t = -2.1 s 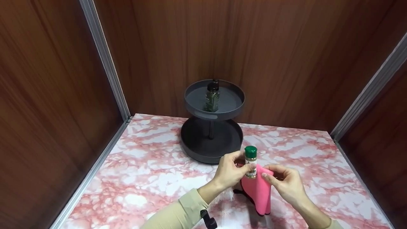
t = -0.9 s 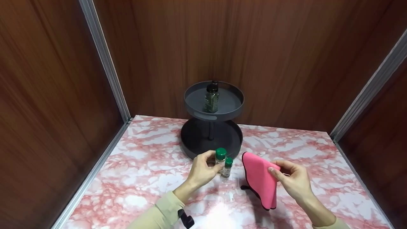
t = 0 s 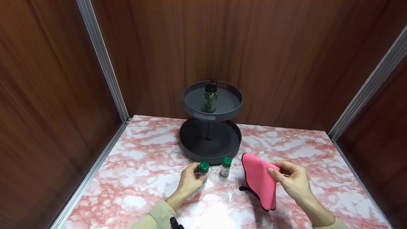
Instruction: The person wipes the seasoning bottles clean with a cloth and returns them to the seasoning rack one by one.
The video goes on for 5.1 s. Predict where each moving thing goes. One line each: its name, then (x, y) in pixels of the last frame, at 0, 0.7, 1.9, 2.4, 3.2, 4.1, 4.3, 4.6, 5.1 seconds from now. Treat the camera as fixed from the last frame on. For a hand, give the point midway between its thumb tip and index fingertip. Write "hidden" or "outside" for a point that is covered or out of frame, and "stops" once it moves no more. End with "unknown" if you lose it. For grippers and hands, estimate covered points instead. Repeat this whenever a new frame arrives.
green-capped seasoning bottle: (203, 172) (202, 172) (203, 173) (208, 171) (229, 166) (245, 162) (245, 160) stops
pink cloth with black edging: (261, 179) (260, 180) (260, 182) (259, 181) (253, 170) (255, 173) (256, 176) stops
left hand: (209, 171) (207, 171) (208, 171) (213, 168) (233, 163) (251, 160) (251, 158) stops
right hand: (271, 164) (271, 163) (271, 164) (271, 164) (265, 155) (260, 155) (259, 158) (259, 161) (260, 157)

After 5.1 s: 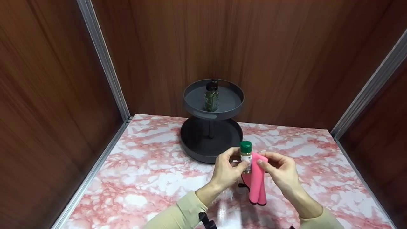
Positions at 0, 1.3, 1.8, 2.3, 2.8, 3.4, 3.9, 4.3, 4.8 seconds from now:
green-capped seasoning bottle: (246, 156) (244, 155) (246, 157) (247, 160) (245, 156) (244, 158) (235, 157) (227, 160) (213, 164)
pink cloth with black edging: (257, 178) (254, 179) (257, 176) (257, 169) (254, 181) (254, 184) (255, 178) stops
left hand: (251, 155) (250, 153) (251, 155) (252, 158) (250, 154) (248, 155) (241, 155) (231, 157) (217, 161)

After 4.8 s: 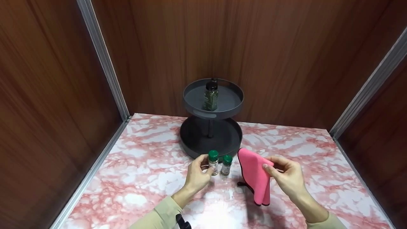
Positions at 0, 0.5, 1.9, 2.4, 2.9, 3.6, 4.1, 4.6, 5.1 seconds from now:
green-capped seasoning bottle: (213, 163) (204, 166) (201, 168) (198, 168) (200, 167) (217, 163) (235, 163) (243, 161) (240, 157)
left hand: (216, 161) (207, 165) (205, 166) (202, 164) (205, 164) (223, 159) (239, 160) (248, 158) (246, 153)
right hand: (266, 160) (266, 161) (266, 161) (267, 162) (267, 161) (265, 158) (260, 155) (257, 154) (254, 162)

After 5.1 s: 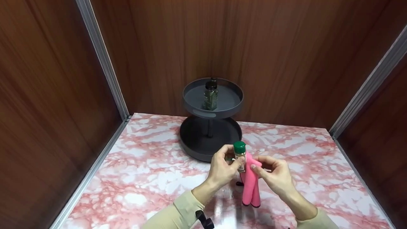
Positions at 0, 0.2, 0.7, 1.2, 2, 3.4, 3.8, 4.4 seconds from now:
green-capped seasoning bottle: (240, 156) (238, 155) (240, 157) (241, 159) (240, 157) (238, 158) (232, 159) (215, 159)
left hand: (246, 152) (244, 151) (245, 153) (247, 155) (245, 153) (243, 154) (237, 154) (220, 155)

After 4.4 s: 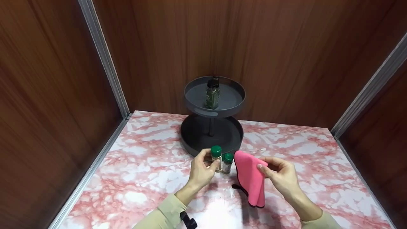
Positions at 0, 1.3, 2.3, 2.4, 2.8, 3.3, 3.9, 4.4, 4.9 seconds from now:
green-capped seasoning bottle: (216, 158) (197, 162) (198, 161) (200, 161) (210, 161) (225, 162) (241, 162) (238, 157) (238, 158)
left hand: (221, 155) (202, 160) (203, 158) (205, 157) (216, 157) (231, 159) (246, 159) (243, 153) (243, 154)
right hand: (261, 160) (262, 161) (261, 162) (261, 161) (260, 160) (257, 158) (255, 156) (253, 163) (251, 162)

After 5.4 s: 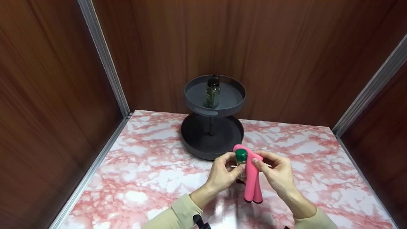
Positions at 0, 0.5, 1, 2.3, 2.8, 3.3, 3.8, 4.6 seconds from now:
green-capped seasoning bottle: (241, 163) (240, 161) (239, 160) (241, 152) (237, 150) (240, 151) (238, 151) (235, 149)
pink cloth with black edging: (252, 174) (252, 179) (251, 184) (245, 178) stops
left hand: (247, 160) (245, 157) (243, 156) (244, 148) (241, 148) (243, 147) (242, 146) (239, 145)
right hand: (257, 155) (254, 160) (256, 165) (257, 160) stops

